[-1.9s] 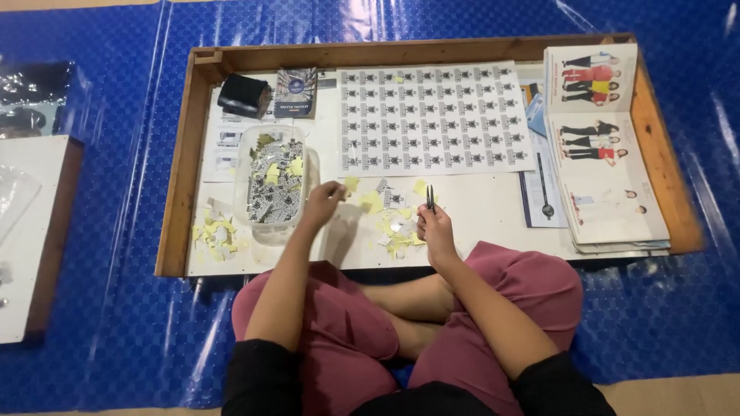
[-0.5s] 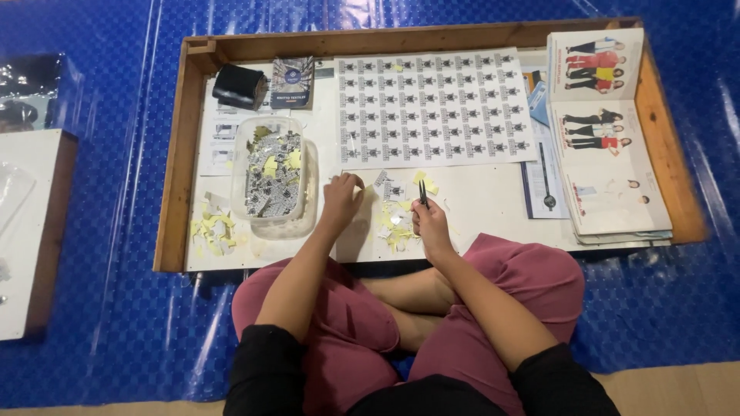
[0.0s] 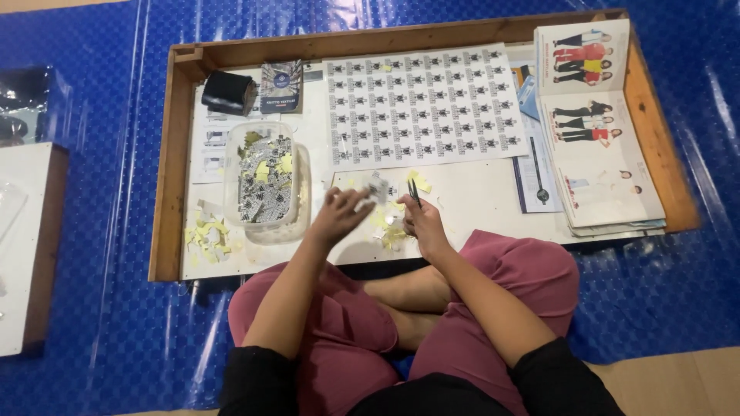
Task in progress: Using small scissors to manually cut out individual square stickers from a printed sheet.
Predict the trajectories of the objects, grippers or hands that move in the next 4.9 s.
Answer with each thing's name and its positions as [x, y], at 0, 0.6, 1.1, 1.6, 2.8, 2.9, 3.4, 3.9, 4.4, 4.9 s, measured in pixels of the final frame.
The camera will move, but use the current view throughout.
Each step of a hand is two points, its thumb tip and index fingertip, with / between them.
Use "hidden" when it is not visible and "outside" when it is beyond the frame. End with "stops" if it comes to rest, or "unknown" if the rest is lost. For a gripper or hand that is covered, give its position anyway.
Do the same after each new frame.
small black scissors: [414, 194] [420, 195] [399, 194] [398, 201] [384, 211] [384, 211] [382, 213] [381, 215] [382, 215] hidden
square sticker with black logo: [377, 191] [388, 194] [369, 200] [373, 216] [363, 210] stops
left hand: [363, 202]/[368, 207] [382, 211]/[369, 194] [374, 215]/[367, 210] [385, 222]/[378, 217] [376, 212]/[371, 213] [376, 211]/[371, 214] [375, 214]/[368, 216] stops
right hand: [404, 197]/[401, 205] [402, 197]/[406, 198] [387, 203]/[389, 202] [387, 208]/[391, 211] [393, 208]/[391, 229] stops

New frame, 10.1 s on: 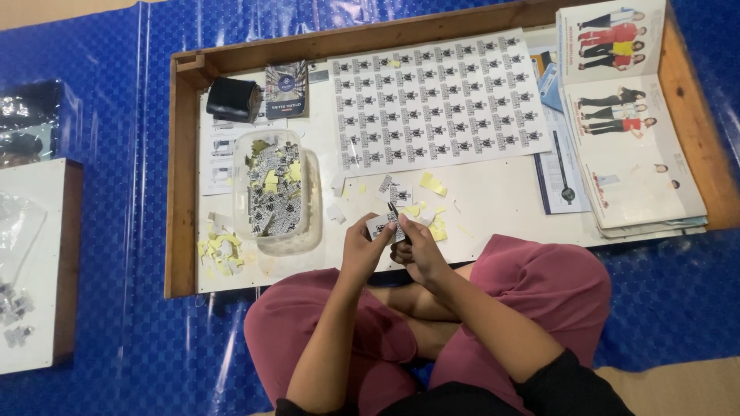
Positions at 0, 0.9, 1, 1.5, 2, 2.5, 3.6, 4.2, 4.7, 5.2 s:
square sticker with black logo: [384, 228] [374, 223] [379, 226] [378, 211] stops
right hand: [402, 214]/[404, 236] [399, 207]/[392, 209] [397, 219]/[395, 215] [395, 220]/[397, 222] [401, 215]/[396, 238] [406, 212]/[399, 236] stops

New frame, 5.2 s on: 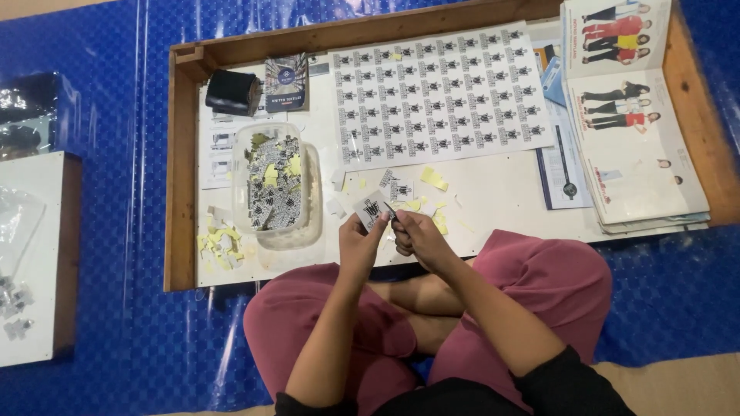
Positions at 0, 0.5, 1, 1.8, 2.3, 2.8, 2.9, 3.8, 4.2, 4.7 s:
square sticker with black logo: [372, 209] [373, 209] [378, 202] [385, 195] [384, 195] [383, 195] [383, 196] [378, 211] [378, 211] [373, 208]

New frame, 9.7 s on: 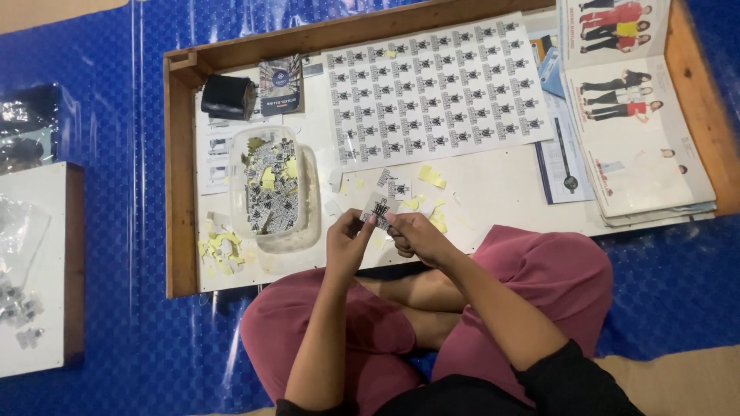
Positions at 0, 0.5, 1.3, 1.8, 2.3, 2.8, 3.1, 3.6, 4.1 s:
right hand: [389, 213]/[404, 234] [401, 200]/[401, 227] [393, 208]/[396, 232] stops

